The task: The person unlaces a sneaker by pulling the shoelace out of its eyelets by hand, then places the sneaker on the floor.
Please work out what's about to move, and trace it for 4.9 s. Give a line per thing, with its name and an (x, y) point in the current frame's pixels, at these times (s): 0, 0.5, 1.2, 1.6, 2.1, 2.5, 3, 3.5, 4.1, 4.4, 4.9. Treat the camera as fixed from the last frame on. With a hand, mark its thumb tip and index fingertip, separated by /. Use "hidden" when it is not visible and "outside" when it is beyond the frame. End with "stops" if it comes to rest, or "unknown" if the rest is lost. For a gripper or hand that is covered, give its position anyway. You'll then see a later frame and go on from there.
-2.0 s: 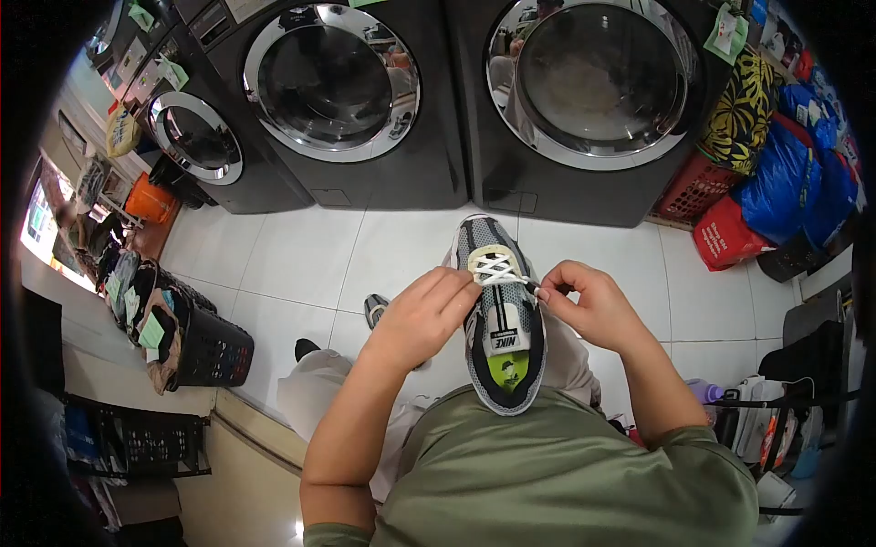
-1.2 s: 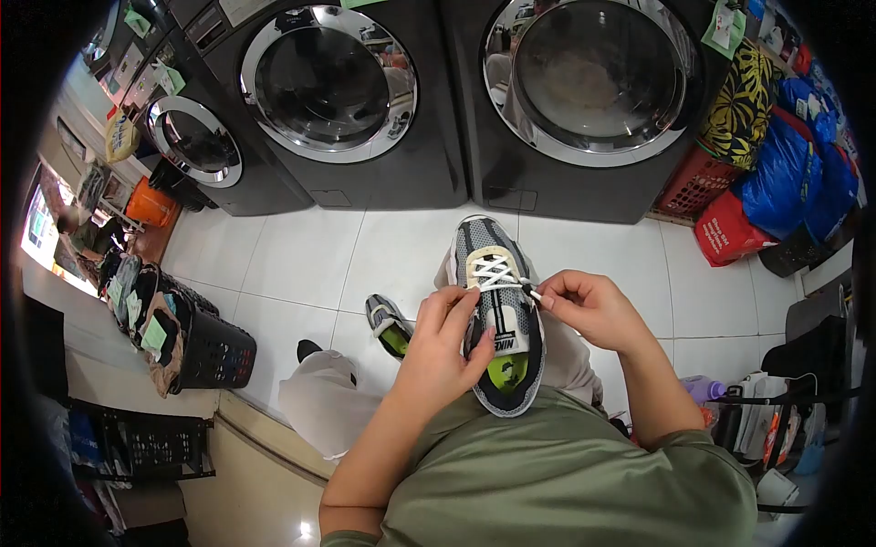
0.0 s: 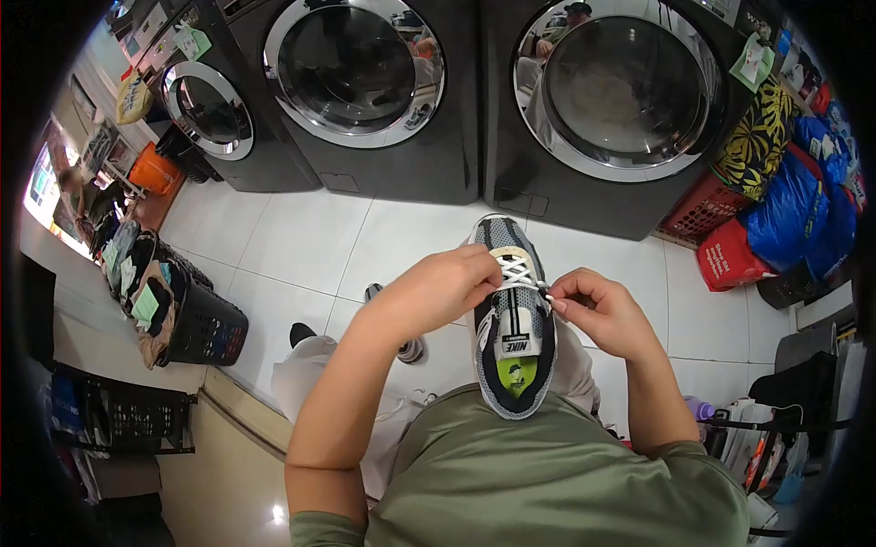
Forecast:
left hand: (490, 289)/(492, 281) (495, 288)/(492, 276) (485, 289)/(490, 279) (487, 291)/(488, 282) (506, 338)/(497, 285) (487, 343)/(486, 279) (477, 347)/(479, 294) (483, 345)/(482, 300) (488, 344)/(488, 313) (489, 343)/(486, 314) (507, 327)/(479, 301)
right hand: (557, 303)/(554, 298) (517, 286)/(518, 276) (517, 297)/(511, 283) (511, 292)/(514, 283) (521, 296)/(522, 291) (551, 278)/(553, 270) (570, 311)/(574, 303) (566, 326)/(572, 322) (603, 298)/(601, 295) (816, 334)/(819, 335) (841, 258)/(830, 238)

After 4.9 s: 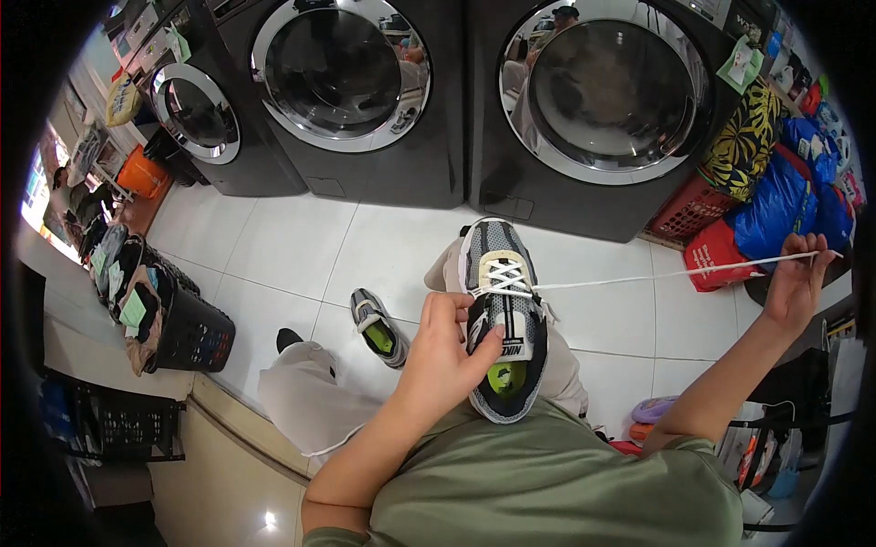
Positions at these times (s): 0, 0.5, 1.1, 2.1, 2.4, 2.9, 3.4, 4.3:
white shoelace: (515, 284) (515, 285) (488, 276) (478, 301) (487, 286) (494, 291) (502, 284) (488, 291)
left hand: (497, 332)/(468, 306) (482, 320)/(472, 309) (471, 320)/(467, 308) (477, 321)/(471, 302) (470, 304)/(465, 305) (463, 302)/(458, 301) (489, 314)/(468, 302) (169, 341)/(175, 331)
right hand: (830, 255)/(819, 236) (569, 262)/(564, 250) (520, 297)/(507, 285) (493, 296)/(487, 294) (498, 311)/(490, 284) (500, 319)/(502, 265) (514, 319)/(516, 284) (524, 327)/(560, 260)

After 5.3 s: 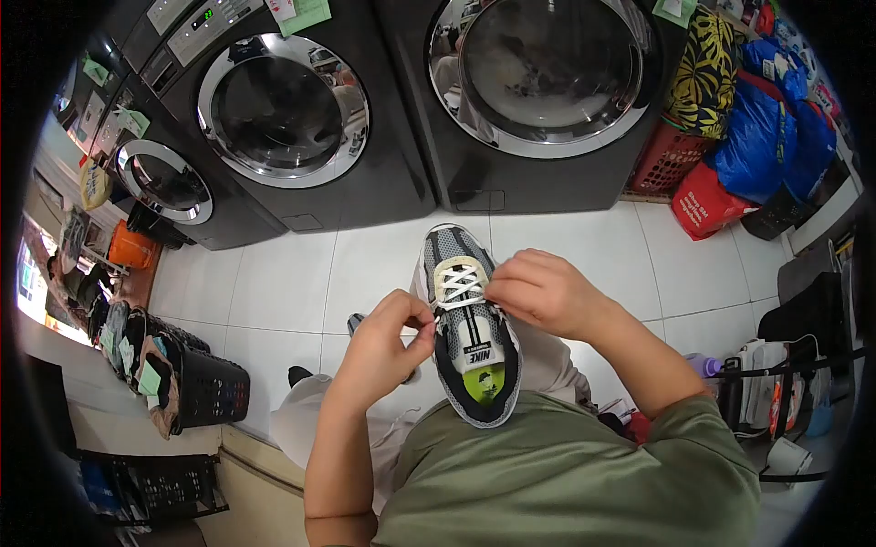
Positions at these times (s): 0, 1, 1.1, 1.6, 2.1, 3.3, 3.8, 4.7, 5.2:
white shoelace: (461, 290) (448, 287) (446, 287) (443, 292) (457, 289) (463, 292) (464, 293) (440, 297) (457, 291)
left hand: (429, 330)/(423, 323) (441, 327)/(431, 338) (435, 312)/(434, 333) (423, 338)/(423, 335) (415, 316)/(417, 327) (429, 313)/(429, 325) (433, 315)/(432, 320) (428, 321)/(429, 320) (423, 321)/(423, 328)
right hand: (501, 302)/(489, 293) (467, 309)/(465, 301) (467, 308)/(465, 301) (462, 316)/(458, 303) (498, 274)/(494, 267) (513, 314)/(512, 309) (515, 313)/(513, 303) (454, 305)/(454, 300) (498, 295)/(500, 288)

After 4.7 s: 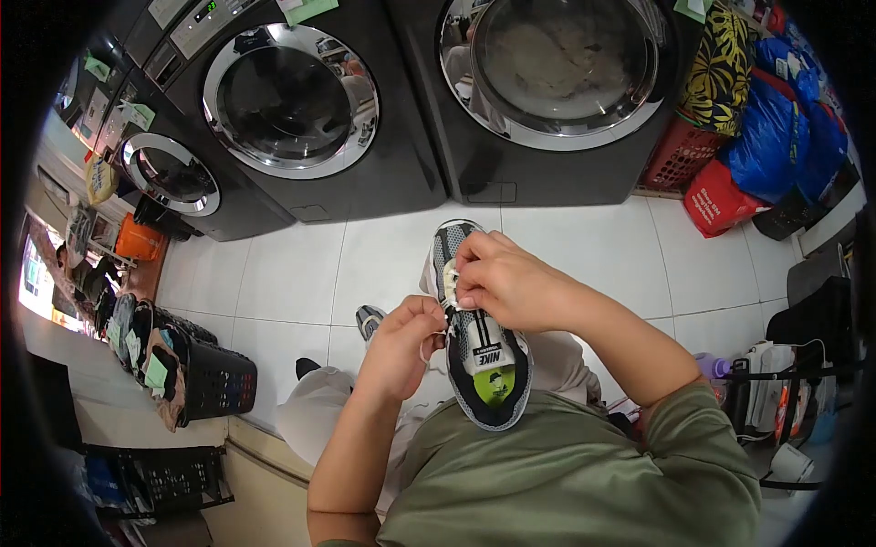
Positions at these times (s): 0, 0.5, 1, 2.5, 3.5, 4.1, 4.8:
white shoelace: (452, 294) (469, 289) (476, 289) (469, 293) (466, 276) (477, 283) (477, 296)
left hand: (439, 319)/(440, 318) (434, 319)/(434, 326) (436, 323)/(438, 325) (181, 370)/(166, 330) (502, 325)/(500, 319) (493, 335)/(486, 289) (460, 342)/(406, 308)
right hand: (466, 303)/(466, 298) (512, 294)/(514, 287) (525, 302)/(527, 307) (566, 287)/(567, 265) (531, 320)/(521, 306) (530, 309)/(528, 310) (532, 318)/(530, 310)

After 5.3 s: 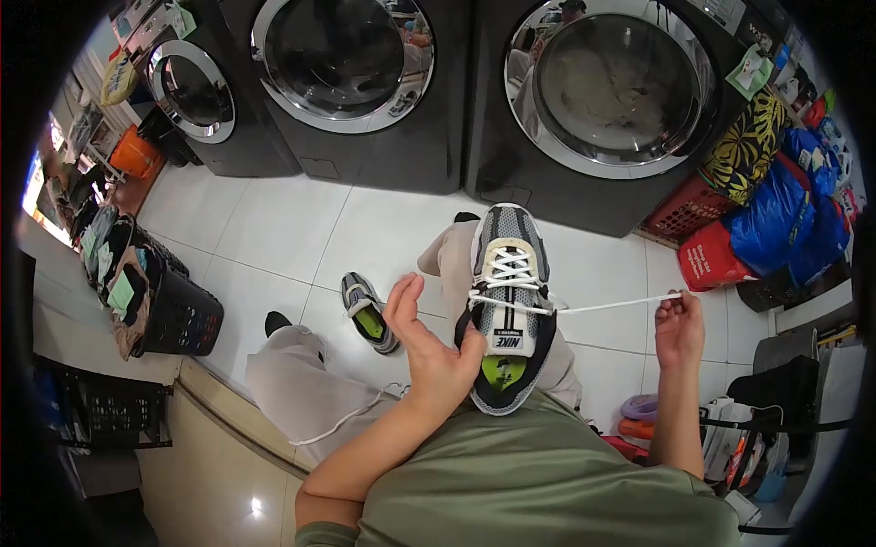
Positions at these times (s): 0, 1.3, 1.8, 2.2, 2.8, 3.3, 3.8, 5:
left hand: (460, 326)/(420, 279) (515, 309)/(515, 302) (524, 301)/(524, 297) (491, 321)/(486, 267) (485, 310)/(487, 287) (486, 320)/(479, 285) (483, 322)/(467, 300) (469, 332)/(460, 317)
right hand: (685, 290)/(681, 293) (563, 311)/(560, 302) (557, 306)/(551, 316) (559, 314)/(550, 313) (559, 319)/(553, 322) (553, 304)/(553, 300) (585, 322)/(591, 321) (822, 365)/(816, 361)

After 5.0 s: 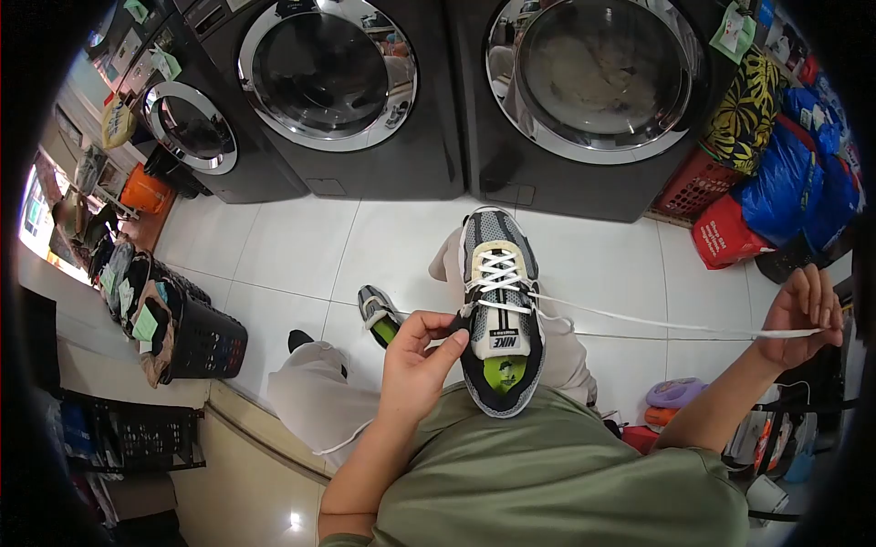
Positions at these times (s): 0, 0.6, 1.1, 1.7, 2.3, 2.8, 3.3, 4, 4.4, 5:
white shoelace: (504, 286) (506, 283) (497, 273) (500, 264) (496, 284) (497, 289) (507, 282) (507, 281) (509, 285) (508, 274)
left hand: (464, 338)/(455, 324) (465, 336)/(455, 320) (456, 332)/(456, 317) (462, 313)/(468, 305) (273, 331)/(283, 326) (213, 328)/(224, 321) (456, 314)/(464, 307) (468, 310)/(470, 313) (475, 316)/(471, 319) (473, 320)/(475, 309)
right hand: (838, 345)/(832, 340) (774, 396)/(773, 406) (501, 329)/(491, 315) (491, 312)/(494, 294) (538, 324)/(538, 277) (535, 355)/(558, 267) (525, 333)/(523, 305) (528, 325)/(539, 302) (553, 323)/(554, 321) (516, 328)/(517, 305)

